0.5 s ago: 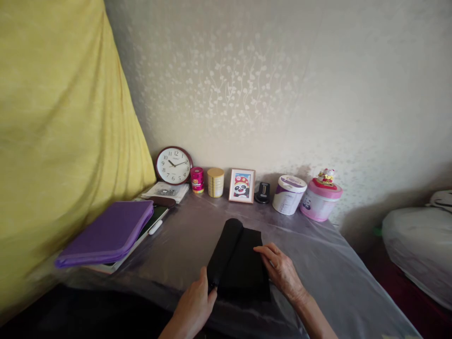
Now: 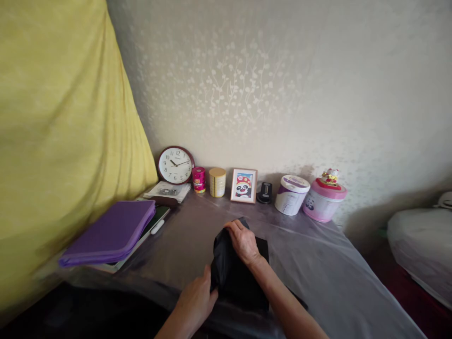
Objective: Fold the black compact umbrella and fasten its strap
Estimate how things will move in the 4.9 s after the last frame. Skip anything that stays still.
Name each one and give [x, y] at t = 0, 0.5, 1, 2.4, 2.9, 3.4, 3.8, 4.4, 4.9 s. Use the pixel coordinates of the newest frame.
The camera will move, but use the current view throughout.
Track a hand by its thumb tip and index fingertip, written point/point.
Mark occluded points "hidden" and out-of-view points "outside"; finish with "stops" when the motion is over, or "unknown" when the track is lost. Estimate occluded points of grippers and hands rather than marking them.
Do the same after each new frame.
right hand: [230, 229]/[225, 228] [221, 235]/[219, 236] [221, 241]/[217, 239] [270, 239]/[267, 236] [266, 259]/[265, 257] [245, 240]/[244, 238] [225, 232]/[230, 224] [221, 238]/[222, 230] [221, 260]/[212, 257]

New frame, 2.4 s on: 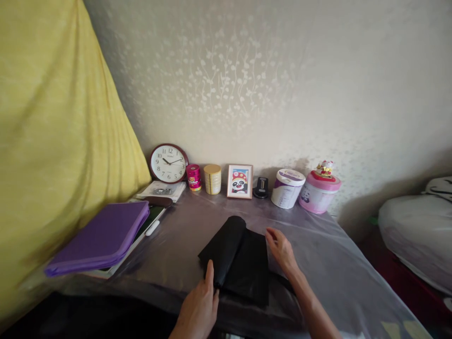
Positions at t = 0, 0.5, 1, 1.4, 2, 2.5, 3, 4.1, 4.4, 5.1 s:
right hand: [267, 233]/[264, 230] [264, 253]/[263, 250] [242, 236]/[241, 234] [222, 229]/[227, 221] [218, 235]/[219, 227] [219, 258]/[209, 255] [230, 217]/[227, 214] [258, 248]/[258, 245] [254, 252]/[253, 251] unknown

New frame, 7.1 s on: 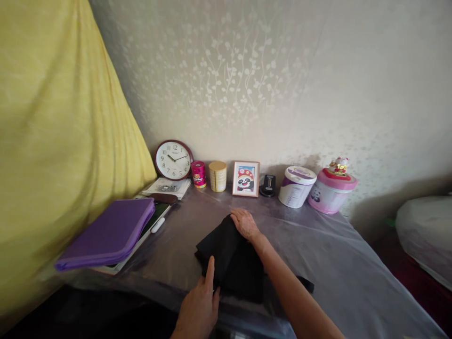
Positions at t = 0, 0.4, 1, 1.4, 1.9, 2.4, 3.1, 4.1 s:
right hand: [232, 216]/[229, 213] [220, 235]/[216, 236] [263, 238]/[260, 236] [256, 234]/[255, 236] [253, 232]/[255, 238] [260, 236]/[259, 240] [258, 236]/[262, 240] [254, 240]/[255, 247]

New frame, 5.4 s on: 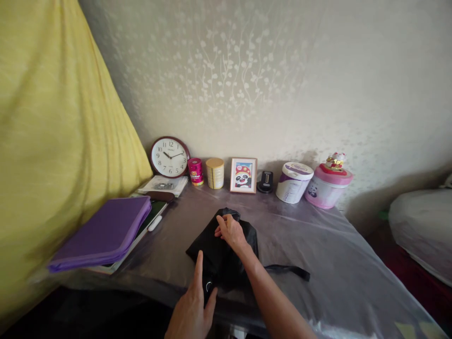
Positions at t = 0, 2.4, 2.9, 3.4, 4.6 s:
black compact umbrella: [222, 250] [259, 279] [238, 255] [233, 248] [234, 247]
left hand: [212, 285]/[200, 255] [222, 338]/[207, 272] [217, 292]/[210, 291] [217, 279]/[212, 268] [217, 277]/[206, 253]

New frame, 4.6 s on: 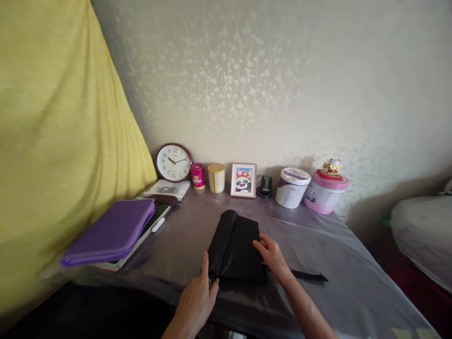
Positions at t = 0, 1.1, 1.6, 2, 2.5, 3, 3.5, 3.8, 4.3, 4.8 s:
left hand: [215, 276]/[205, 253] [212, 280]/[204, 256] [212, 287]/[213, 253] [212, 285]/[209, 255] stops
right hand: [253, 240]/[253, 237] [213, 224]/[217, 217] [212, 223]/[214, 218] [211, 249]/[205, 248] [219, 220]/[216, 223] [210, 234]/[211, 238] [265, 233]/[262, 233] [260, 239]/[258, 240] [257, 240]/[254, 244] [248, 229]/[247, 234]

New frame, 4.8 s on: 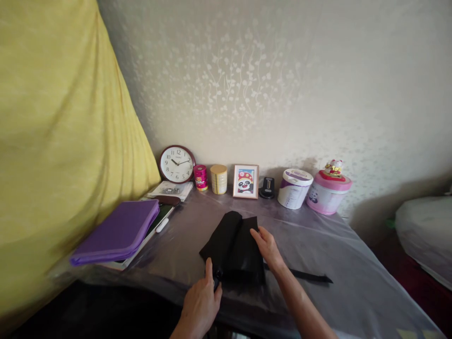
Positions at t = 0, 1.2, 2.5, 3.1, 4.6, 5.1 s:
right hand: [251, 230]/[251, 235] [220, 224]/[220, 221] [215, 246]/[210, 244] [225, 219]/[222, 219] [243, 235]/[242, 235] [222, 230]/[223, 228]

